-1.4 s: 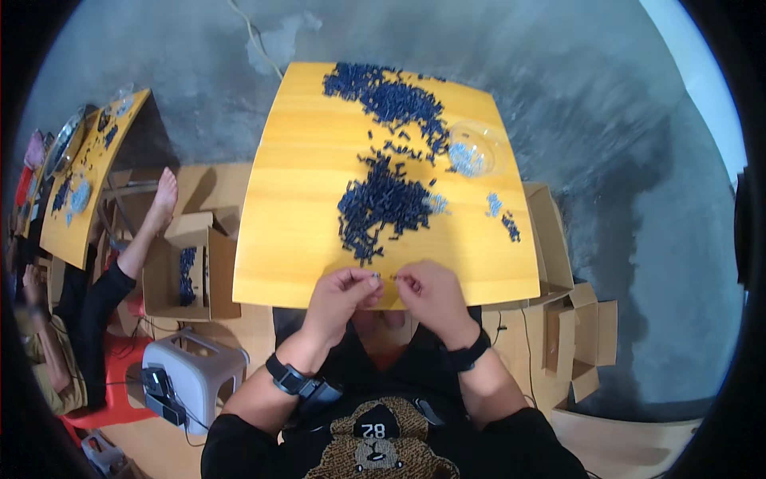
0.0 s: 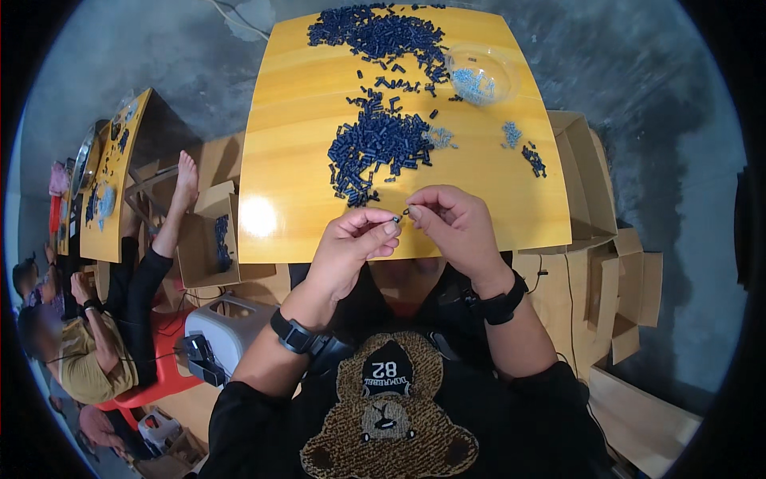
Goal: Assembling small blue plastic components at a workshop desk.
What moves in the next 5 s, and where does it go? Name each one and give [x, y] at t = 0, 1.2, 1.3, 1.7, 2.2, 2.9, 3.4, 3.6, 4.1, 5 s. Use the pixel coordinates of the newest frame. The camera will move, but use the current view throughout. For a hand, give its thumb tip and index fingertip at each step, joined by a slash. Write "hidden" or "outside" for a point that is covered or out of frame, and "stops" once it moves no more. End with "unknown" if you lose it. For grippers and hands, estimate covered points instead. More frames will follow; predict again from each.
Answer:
small dark blue plastic socket: [396, 219] [404, 237] [406, 237] [406, 239] [405, 241] [399, 244] [390, 259] [393, 257] [396, 246] [401, 269]
small dark blue plastic cap: [406, 212] [410, 236] [410, 237] [410, 239] [409, 241] [402, 244] [395, 254] [397, 253] [395, 240] [400, 264]
left hand: [388, 226]/[390, 217] [400, 243]/[403, 235] [401, 243]/[404, 237] [404, 248]/[405, 239] [401, 249]/[405, 242] [390, 248]/[397, 242] [382, 245]/[396, 249] [380, 250]/[394, 252] [389, 246]/[398, 244] [393, 268]/[406, 266]
right hand: [414, 214]/[412, 207] [422, 233]/[418, 226] [423, 236]/[419, 228] [424, 239]/[422, 232] [422, 241]/[420, 235] [412, 243]/[408, 237] [404, 252]/[402, 245] [404, 252]/[402, 246] [401, 264]/[397, 236] [406, 285]/[407, 266]

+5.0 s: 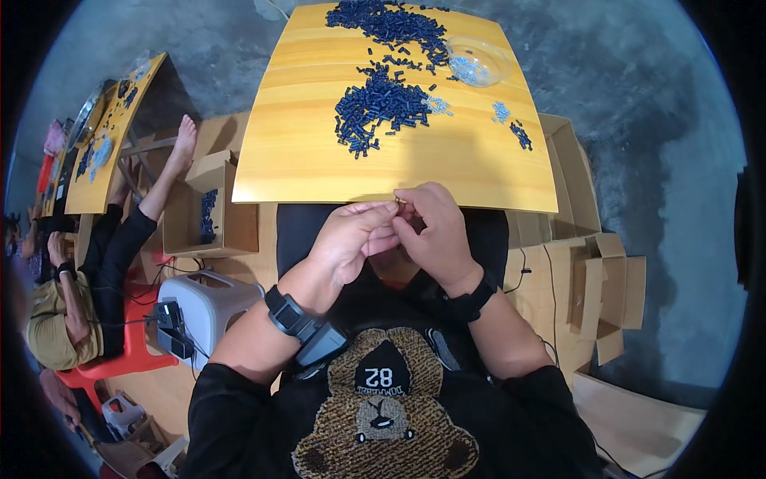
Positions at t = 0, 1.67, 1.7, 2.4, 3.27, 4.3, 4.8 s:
left hand: [391, 204]/[403, 205] [390, 207]/[397, 209] [391, 207]/[397, 208] [374, 217]/[383, 218] [229, 173]/[249, 168] [330, 151]/[337, 143] [329, 153]/[337, 145]
right hand: [402, 220]/[405, 199] [403, 222]/[410, 216] [402, 222]/[409, 216] [395, 220]/[405, 209] [408, 213]/[410, 210] [398, 151]/[398, 150] [403, 122]/[403, 122]

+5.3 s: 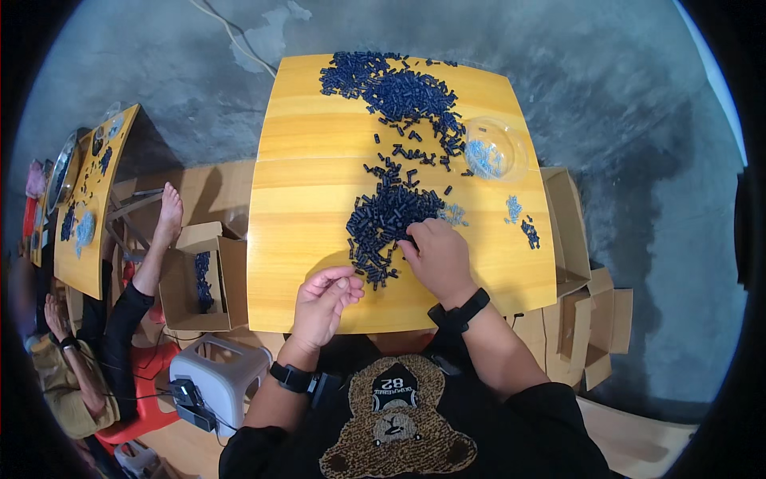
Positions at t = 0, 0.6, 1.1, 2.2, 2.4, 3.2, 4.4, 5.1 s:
small dark blue plastic socket: hidden hidden [407, 252] [403, 310] [401, 311] hidden [385, 288] [367, 282]
left hand: [343, 281]/[349, 271] [340, 278]/[347, 267] [344, 279]/[349, 267] [390, 313]/[397, 305] [390, 313]/[395, 304] [402, 309]/[406, 306] [381, 290]/[382, 288] [367, 287]/[367, 284]
right hand: [407, 243]/[416, 241] [409, 245]/[413, 240] [416, 256]/[418, 250] [412, 320]/[411, 311] [412, 320]/[415, 313] [414, 322]/[419, 309] [456, 283]/[460, 275] [460, 226]/[458, 223]

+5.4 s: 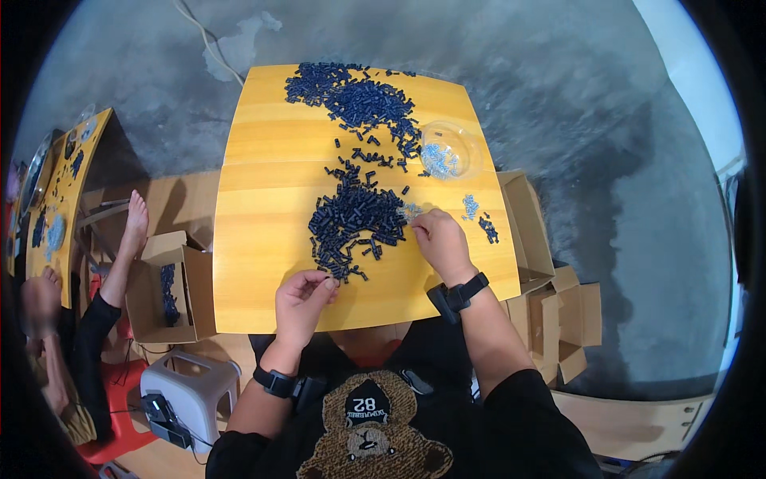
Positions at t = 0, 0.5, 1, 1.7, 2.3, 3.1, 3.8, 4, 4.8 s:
small dark blue plastic socket: [330, 278] [326, 277] [328, 274] [320, 271] [344, 298] [378, 333] [379, 334] [379, 337] [368, 325]
tiny gray-blue insert: [410, 222] [435, 243] hidden hidden hidden [389, 335] [383, 335] [381, 336] [368, 323]
right hand: [420, 227]/[419, 224] [439, 250]/[439, 245] [414, 251]/[415, 253] [453, 267]/[455, 265] [441, 307]/[437, 299] [399, 335]/[388, 328] [390, 335]/[381, 330] [388, 337]/[381, 333] [380, 344]/[382, 327]

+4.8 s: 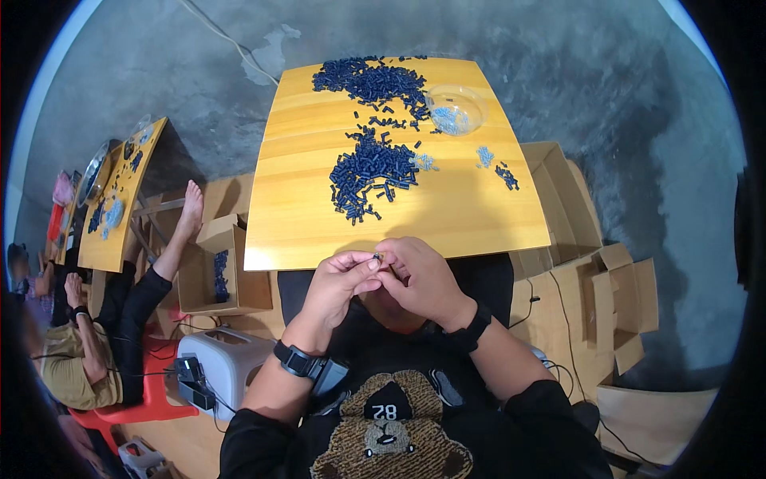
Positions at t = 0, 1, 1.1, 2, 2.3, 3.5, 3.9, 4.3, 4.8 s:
small dark blue plastic socket: [377, 257] [372, 263] [372, 263] [355, 244] [376, 249] [378, 268] stops
small dark blue plastic cap: hidden hidden hidden [386, 226] [380, 260] [384, 262] [385, 271] [386, 273] [381, 270]
left hand: [372, 261]/[378, 256] [368, 266]/[374, 265] [364, 264]/[370, 264] [351, 248]/[356, 247] [371, 252]/[374, 250] [373, 277]/[378, 267] [379, 279]/[385, 270] [384, 281]/[385, 274] [376, 278]/[379, 271]
right hand: [385, 272]/[383, 249] [381, 273]/[381, 261] [388, 261]/[388, 251] [393, 231]/[392, 227] [384, 264]/[389, 257] [392, 261]/[389, 255] [393, 267]/[391, 264] [394, 269]/[391, 267] [386, 269]/[384, 264]

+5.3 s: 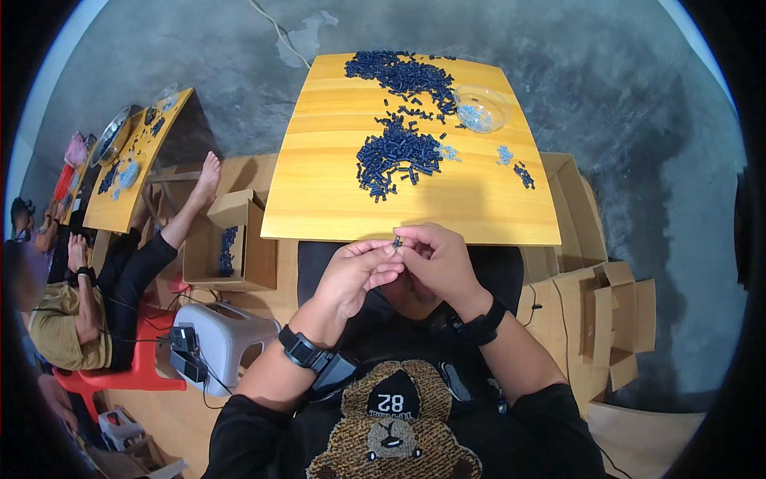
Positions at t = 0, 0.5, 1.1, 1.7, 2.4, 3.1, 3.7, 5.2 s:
left hand: [389, 247]/[396, 246] [388, 242]/[395, 239] [391, 242]/[399, 241] [397, 245]/[406, 243] [398, 248]/[406, 247] [397, 251]/[404, 252] [403, 250]/[412, 250] [401, 248]/[409, 247]
right hand: [403, 251]/[401, 234] [400, 255]/[399, 231] [405, 255]/[402, 230] [406, 257]/[404, 236] [405, 260]/[402, 241] [407, 268]/[408, 255] [412, 261]/[419, 251] [410, 258]/[418, 253]

